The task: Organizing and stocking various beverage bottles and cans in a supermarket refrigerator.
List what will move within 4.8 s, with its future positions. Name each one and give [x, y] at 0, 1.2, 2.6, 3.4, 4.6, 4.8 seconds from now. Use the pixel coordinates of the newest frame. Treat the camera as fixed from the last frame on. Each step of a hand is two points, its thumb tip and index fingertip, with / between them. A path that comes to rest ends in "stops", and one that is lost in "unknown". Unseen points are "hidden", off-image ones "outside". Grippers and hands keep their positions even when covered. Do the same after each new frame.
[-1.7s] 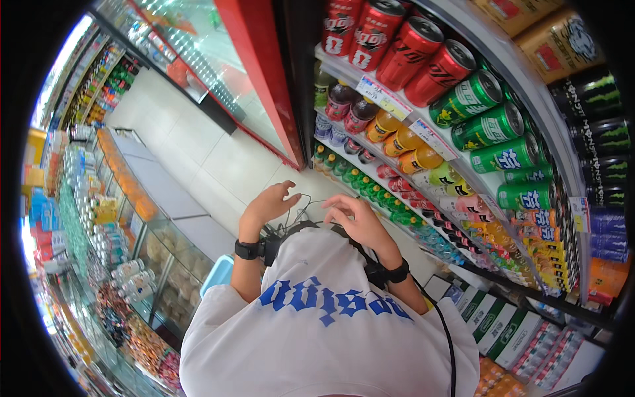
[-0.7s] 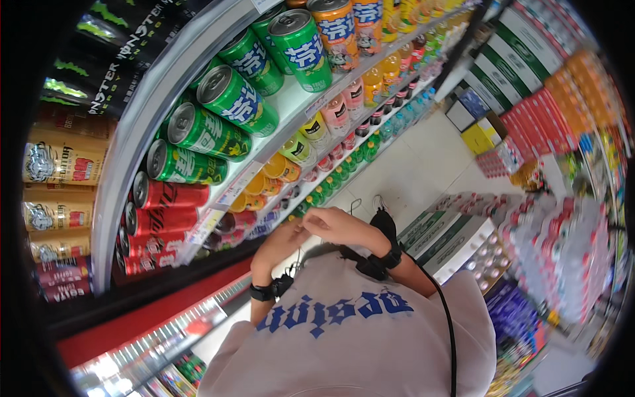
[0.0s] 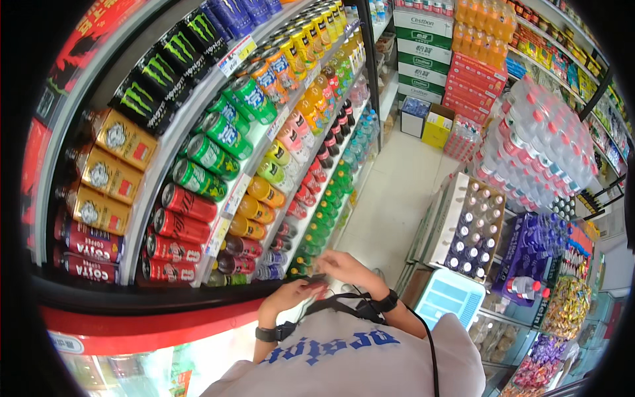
left hand: [313, 289]/[309, 282] [323, 360]/[330, 351] [296, 337]/[299, 328] [300, 219]/[302, 215] [392, 70]/[391, 70] [399, 60]/[398, 60]
right hand: [319, 262]/[317, 262] [253, 389]/[252, 383] outside [458, 71]/[450, 66] [419, 1]/[418, 2] [411, 9]/[410, 11]

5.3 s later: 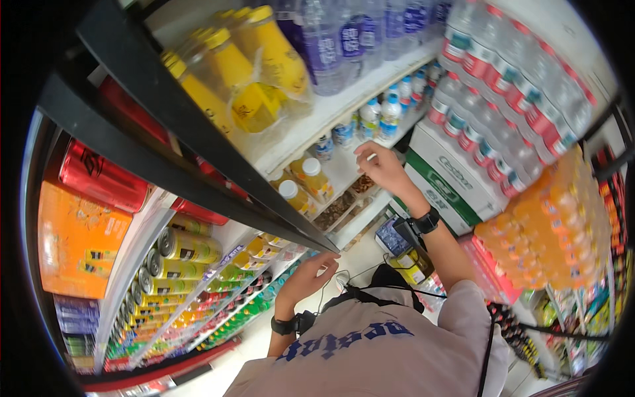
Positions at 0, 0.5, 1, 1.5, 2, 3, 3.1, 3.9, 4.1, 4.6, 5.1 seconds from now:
white drink bottle with blue cap and label: [322, 147] [323, 148] [354, 139] [324, 282] [299, 304] [333, 278] [334, 278] [322, 288] [327, 312] [319, 287] [329, 307]
left hand: [336, 266]/[338, 256] [338, 274]/[335, 263] [333, 289]/[331, 279] [351, 283]/[301, 262] [328, 313]/[307, 291] [362, 298]/[324, 276] [362, 298]/[325, 277] [350, 311]/[313, 291] [334, 358]/[351, 312] [353, 303]/[327, 290] [351, 342]/[348, 299]
right hand: [360, 160]/[358, 153] [312, 133]/[313, 120] [337, 141]/[346, 130] [319, 238]/[315, 221] [283, 250]/[267, 262] [318, 232]/[301, 239] [319, 232]/[302, 239] [300, 284]/[287, 249] [318, 308]/[279, 277] [296, 292]/[287, 259] [306, 312]/[285, 268]

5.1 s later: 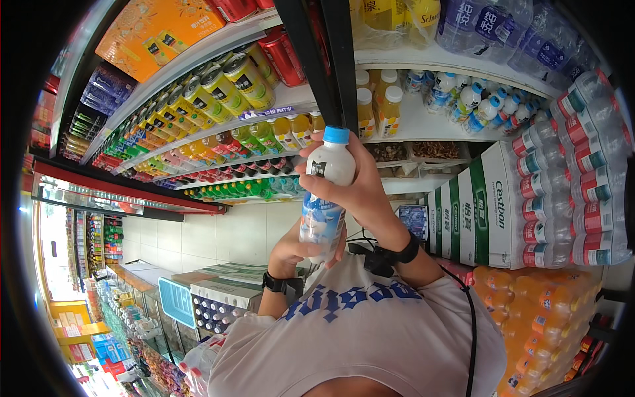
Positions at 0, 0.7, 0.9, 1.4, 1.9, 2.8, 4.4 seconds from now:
white drink bottle with blue cap and label: [324, 196] [315, 210] [306, 205] [248, 211] [186, 236] [216, 194] [109, 274]
left hand: [314, 249]/[341, 216] [295, 260]/[337, 238] [301, 252]/[332, 229] [303, 238]/[290, 216] [255, 261]/[257, 236] [238, 188]/[228, 181] [126, 284]/[125, 269]
right hand: [304, 180]/[316, 137] [291, 202]/[306, 151] [299, 178]/[303, 140] [252, 191]/[260, 172] [206, 228]/[202, 191] [237, 196]/[231, 202] [148, 263]/[143, 262]

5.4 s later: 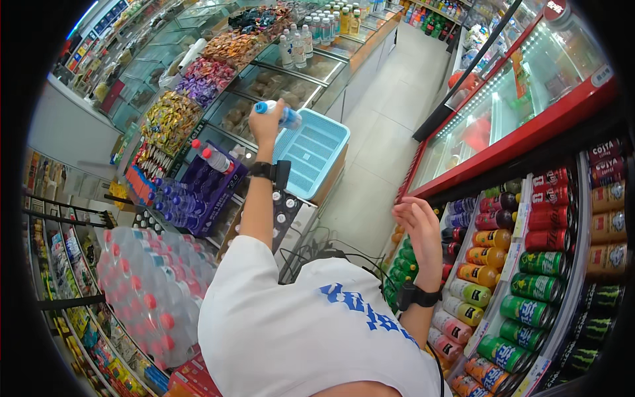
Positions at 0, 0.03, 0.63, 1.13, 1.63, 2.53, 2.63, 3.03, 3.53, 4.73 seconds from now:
white drink bottle with blue cap and label: [279, 114] [278, 113] [258, 122] stops
left hand: [286, 99]/[274, 104] [283, 99]/[272, 104] [267, 114]/[254, 115] [269, 122]/[252, 120] [280, 125]/[271, 127] [434, 356]/[440, 358] [418, 372]/[424, 376] [374, 387]/outside outside outside
right hand: [416, 201]/[405, 197] [416, 201]/[405, 197] [416, 196]/[408, 194] [408, 193]/[399, 190] [422, 219]/[413, 213] outside/[422, 392] outside outside unknown

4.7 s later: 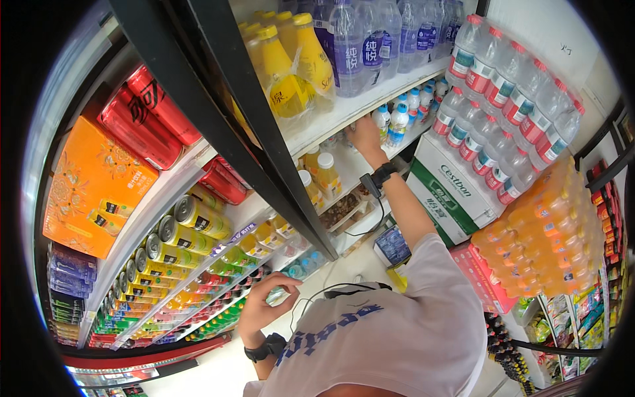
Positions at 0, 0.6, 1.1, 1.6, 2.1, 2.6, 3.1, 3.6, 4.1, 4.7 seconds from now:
white drink bottle with blue cap and label: [355, 133] [368, 141] [352, 235] [277, 279] [248, 272] [266, 275] [268, 302] [243, 322] [225, 353] [213, 353]
left hand: [296, 296]/[299, 283] [287, 295]/[289, 283] [312, 292]/[299, 254] [275, 324]/[282, 303] [254, 302]/[226, 287] [280, 325]/[280, 291] [285, 343]/[298, 305] [247, 367]/[262, 341] outside/[227, 371] [218, 390]/[213, 359]
right hand: [347, 123]/[354, 113] [360, 141]/[368, 130] [340, 217]/[340, 209] [231, 291]/[223, 266] [196, 303]/[190, 275] [227, 293]/[206, 256] [239, 315]/[211, 285] [208, 347]/[181, 320] [193, 384]/[168, 369] [173, 375]/[158, 366]

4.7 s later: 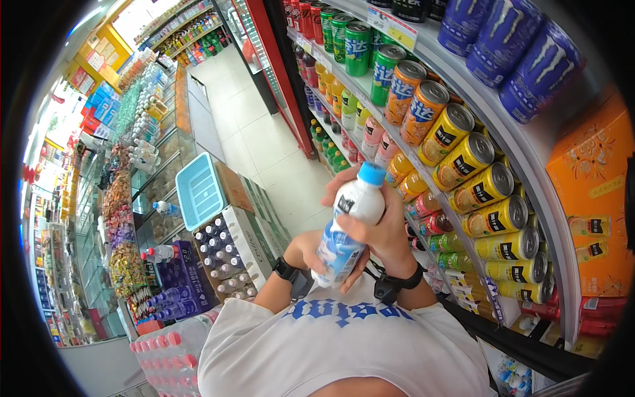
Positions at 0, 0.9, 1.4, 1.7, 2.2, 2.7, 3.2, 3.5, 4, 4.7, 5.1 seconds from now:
white drink bottle with blue cap and label: [348, 227] [329, 183] [215, 165] [202, 167] [216, 132] [210, 114] [152, 153] [156, 179] [165, 194] [170, 202] [160, 185]
left hand: [318, 272]/[361, 259] [310, 174]/[302, 151] [204, 150]/[213, 141] [176, 153]/[188, 145] [196, 124]/[205, 121] [187, 115]/[189, 115] [148, 150]/[145, 154] [151, 171]/[149, 176] [160, 187]/[158, 192] [165, 194]/[159, 200] [161, 158]/[158, 156]
right hand: [337, 216]/[340, 177] [312, 187]/[321, 162] [230, 186]/[234, 159] [222, 188]/[224, 181] [230, 153]/[232, 143] [236, 119]/[239, 110] [226, 105]/[224, 111] [226, 105]/[224, 111] [232, 106]/[230, 111] [244, 107]/[242, 112] [268, 105]/[263, 110]

